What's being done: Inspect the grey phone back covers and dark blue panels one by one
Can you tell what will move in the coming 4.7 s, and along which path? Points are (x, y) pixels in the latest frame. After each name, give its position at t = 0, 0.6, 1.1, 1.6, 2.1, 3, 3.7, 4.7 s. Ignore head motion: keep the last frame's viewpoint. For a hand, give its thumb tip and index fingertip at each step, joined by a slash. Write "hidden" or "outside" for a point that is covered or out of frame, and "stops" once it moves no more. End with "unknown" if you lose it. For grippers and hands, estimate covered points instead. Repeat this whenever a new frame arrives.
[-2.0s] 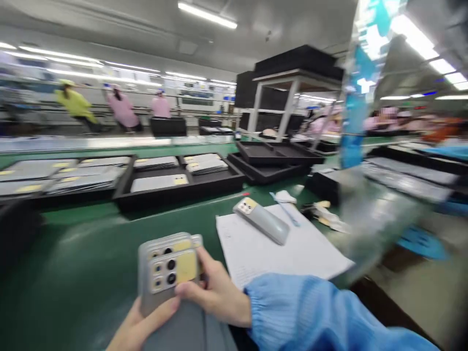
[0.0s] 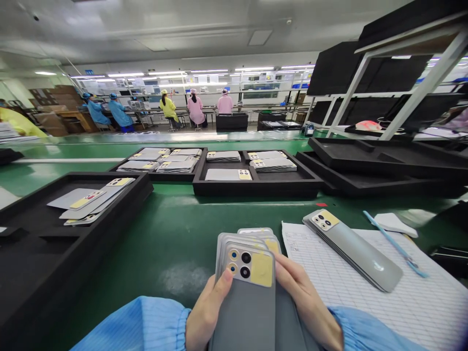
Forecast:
stack of grey and dark blue phone back covers: (250, 297) (254, 306) (254, 306) (267, 291) (261, 294) (244, 316) stops
left hand: (231, 265)/(252, 275) (240, 279)/(245, 274) (235, 273)/(249, 268) (233, 266)/(250, 268) (233, 269)/(239, 269) (238, 273)/(236, 273) (242, 270)/(236, 270) (237, 275)/(242, 272)
right hand: (269, 259)/(246, 253) (257, 280)/(243, 259) (257, 280)/(243, 257) (291, 234)/(276, 226) (284, 231)/(280, 210) (246, 301)/(237, 275) (244, 299)/(235, 271) (245, 299)/(235, 269)

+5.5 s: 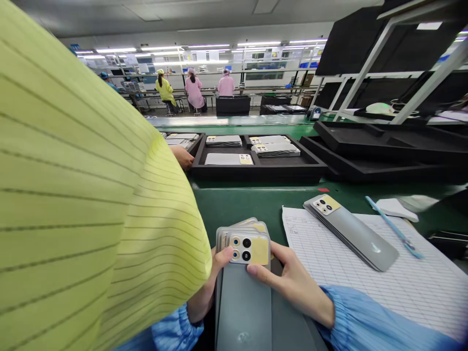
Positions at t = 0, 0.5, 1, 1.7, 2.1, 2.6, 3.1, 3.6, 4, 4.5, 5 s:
stack of grey and dark blue phone back covers: (247, 288) (263, 272) (256, 280) (252, 291) (258, 288) (258, 289) (262, 297) (258, 297) (259, 280) (259, 278) (256, 285)
right hand: (249, 265)/(240, 244) (284, 222)/(279, 210) (269, 234)/(267, 206) (252, 260)/(242, 241) (258, 257)/(248, 244) (258, 260)/(247, 239) (264, 240)/(252, 252) (263, 245)/(248, 247) (264, 244)/(258, 236) (272, 232)/(267, 221) (267, 246)/(261, 234)

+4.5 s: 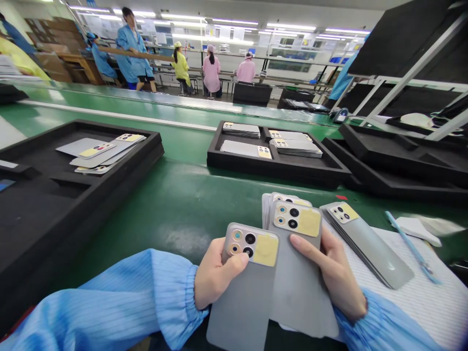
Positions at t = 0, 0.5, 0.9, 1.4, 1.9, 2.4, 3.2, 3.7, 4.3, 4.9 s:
stack of grey and dark blue phone back covers: (274, 275) (271, 281) (263, 282) (301, 254) (263, 238) (265, 236) (284, 232) (289, 230) (240, 250) (261, 268)
left hand: (252, 254)/(255, 259) (254, 261)/(266, 259) (255, 243)/(257, 230) (247, 227)/(231, 200) (245, 231)/(229, 186) (249, 243)/(246, 204) (308, 237)/(331, 207) (325, 261)/(305, 183) (235, 226)/(270, 229) (247, 256)/(268, 269)
right hand: (293, 232)/(286, 219) (285, 245)/(278, 231) (271, 258)/(259, 236) (272, 237)/(257, 225) (271, 246)/(236, 201) (284, 256)/(270, 246) (257, 259)/(269, 201) (255, 256)/(258, 215) (252, 271)/(259, 255) (268, 254)/(262, 233)

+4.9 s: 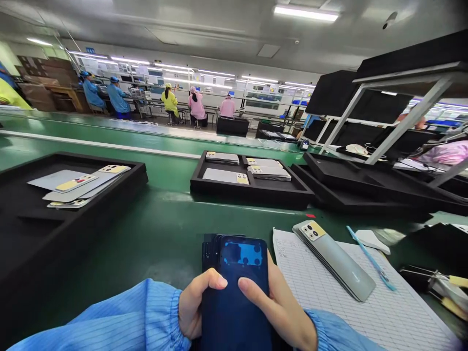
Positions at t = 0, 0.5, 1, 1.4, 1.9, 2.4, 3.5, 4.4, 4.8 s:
stack of grey and dark blue phone back covers: (238, 294) (236, 300) (239, 292) (235, 276) (236, 297) (239, 272) (246, 276) (243, 276) (241, 279)
left hand: (225, 283)/(245, 296) (223, 294)/(243, 295) (217, 271)/(230, 273) (210, 260)/(227, 260) (229, 277)/(243, 265) (222, 259)/(243, 259) (218, 260)/(227, 264) (219, 255)/(236, 259) (227, 258)/(235, 253)
right hand: (243, 278)/(238, 258) (242, 277)/(237, 258) (257, 252)/(247, 243) (281, 229)/(294, 202) (242, 266)/(239, 264) (278, 234)/(293, 207) (274, 236)/(281, 209) (260, 248)/(262, 228) (261, 247)/(263, 221)

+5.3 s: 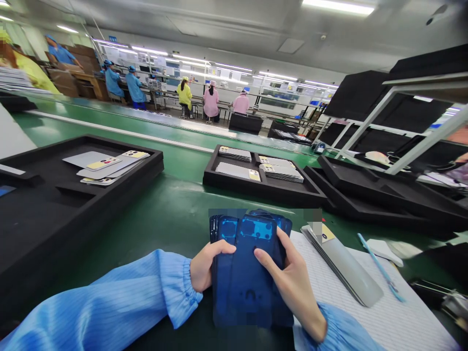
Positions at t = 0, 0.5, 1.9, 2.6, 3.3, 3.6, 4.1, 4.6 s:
stack of grey and dark blue phone back covers: (251, 271) (259, 261) (252, 269) (247, 268) (252, 265) (261, 257) (248, 268) (262, 255)
left hand: (236, 247)/(249, 249) (240, 245)/(251, 243) (223, 241)/(250, 241) (239, 246)/(247, 240) (233, 245)/(240, 245) (241, 242)/(244, 231) (240, 242)/(244, 237) (239, 237)/(247, 236)
right hand: (258, 247)/(267, 224) (290, 228)/(297, 208) (269, 239)/(272, 217) (259, 244)/(254, 230) (263, 245)/(263, 241) (277, 232)/(278, 227) (253, 250)/(252, 240) (282, 230)/(280, 224)

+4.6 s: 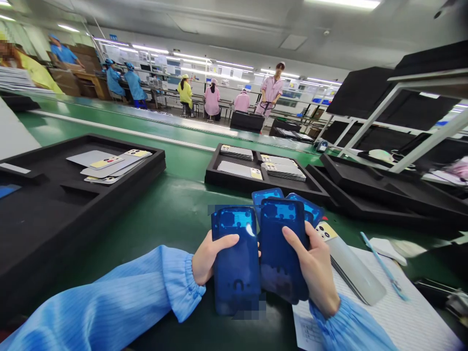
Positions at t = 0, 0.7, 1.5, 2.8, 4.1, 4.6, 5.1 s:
stack of grey and dark blue phone back covers: (265, 253) (252, 265) (268, 253) (260, 260) (259, 268) (283, 242) (257, 242)
left hand: (242, 236)/(250, 234) (244, 236)/(249, 234) (239, 237)/(241, 236) (249, 248)/(250, 256) (252, 247)/(244, 264) (242, 232)/(226, 207) (242, 249)/(235, 213)
right hand: (285, 228)/(283, 222) (256, 248)/(258, 234) (281, 231)/(284, 225) (272, 238)/(272, 229) (261, 249)/(264, 239) (275, 237)/(268, 218) (263, 255)/(244, 219)

